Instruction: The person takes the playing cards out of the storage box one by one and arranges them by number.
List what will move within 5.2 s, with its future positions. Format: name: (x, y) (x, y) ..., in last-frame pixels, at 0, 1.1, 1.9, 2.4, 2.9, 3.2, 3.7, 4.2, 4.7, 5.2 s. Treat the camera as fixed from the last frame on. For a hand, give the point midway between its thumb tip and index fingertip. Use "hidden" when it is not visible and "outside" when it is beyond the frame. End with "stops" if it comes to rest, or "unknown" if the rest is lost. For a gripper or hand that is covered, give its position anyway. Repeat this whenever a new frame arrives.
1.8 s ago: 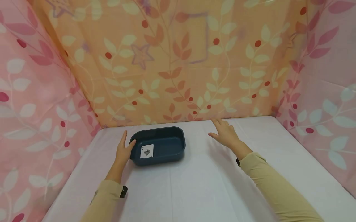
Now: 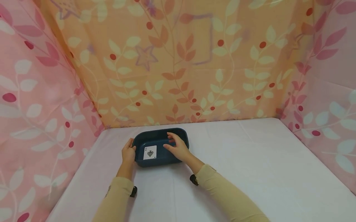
ace of spades playing card: (150, 152) (150, 152) (147, 154) (147, 153) (145, 152) (147, 149) (155, 143) (164, 137) (172, 134) (178, 131)
right hand: (164, 139) (151, 152) (150, 154) (149, 154) (146, 148) (149, 142) (158, 137) (167, 132) (176, 129) (182, 127)

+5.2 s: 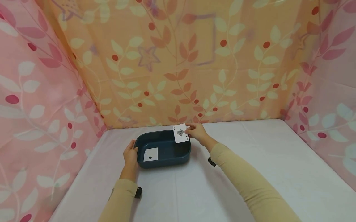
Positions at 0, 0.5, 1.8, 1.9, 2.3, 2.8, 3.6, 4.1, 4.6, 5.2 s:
ace of spades playing card: (181, 133) (188, 131) (199, 133) (199, 134) (198, 136) stops
right hand: (184, 128) (192, 126) (204, 131) (204, 132) (202, 134) (204, 134) (211, 136) (208, 132) (196, 131) (183, 135)

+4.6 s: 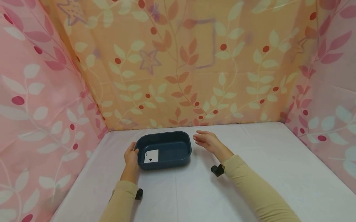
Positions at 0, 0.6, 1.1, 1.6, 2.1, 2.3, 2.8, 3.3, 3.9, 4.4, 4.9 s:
ace of clubs playing card: (151, 157) (151, 157) (151, 157) (151, 157) (151, 157) (151, 157) (151, 157) (151, 157) (149, 156) (151, 150) (156, 146)
right hand: (197, 133) (184, 137) (175, 140) (167, 144) (158, 150) (156, 152) (152, 156) (153, 157) (151, 156) (152, 146) (159, 141)

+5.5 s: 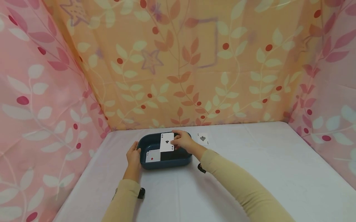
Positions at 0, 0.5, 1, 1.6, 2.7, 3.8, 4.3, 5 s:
ace of clubs playing card: (167, 142) (174, 141) (180, 140) (187, 138) (200, 136) (214, 135) (218, 136) (220, 137)
right hand: (170, 137) (177, 136) (184, 135) (191, 133) (205, 131) (218, 132) (223, 133) (225, 135)

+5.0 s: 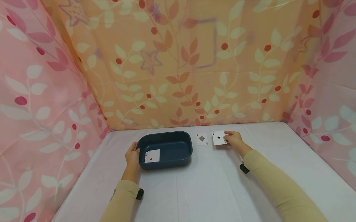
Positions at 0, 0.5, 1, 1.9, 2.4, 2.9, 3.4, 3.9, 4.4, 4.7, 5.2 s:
right hand: (224, 136) (225, 136) (228, 136) (223, 132) (211, 132) (199, 133) (185, 137) (174, 141) (160, 149) (155, 154) (155, 157)

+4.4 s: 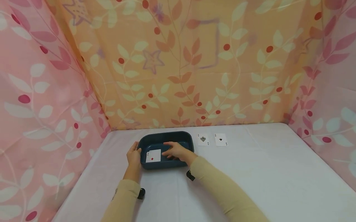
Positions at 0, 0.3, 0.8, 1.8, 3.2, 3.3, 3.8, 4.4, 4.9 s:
ace of diamonds playing card: (154, 156) (154, 156) (153, 156) (152, 156) (154, 149) (156, 148) (165, 144) (177, 141) (185, 139)
right hand: (161, 149) (156, 154) (156, 157) (156, 156) (158, 145) (159, 143) (169, 138) (180, 135) (189, 133)

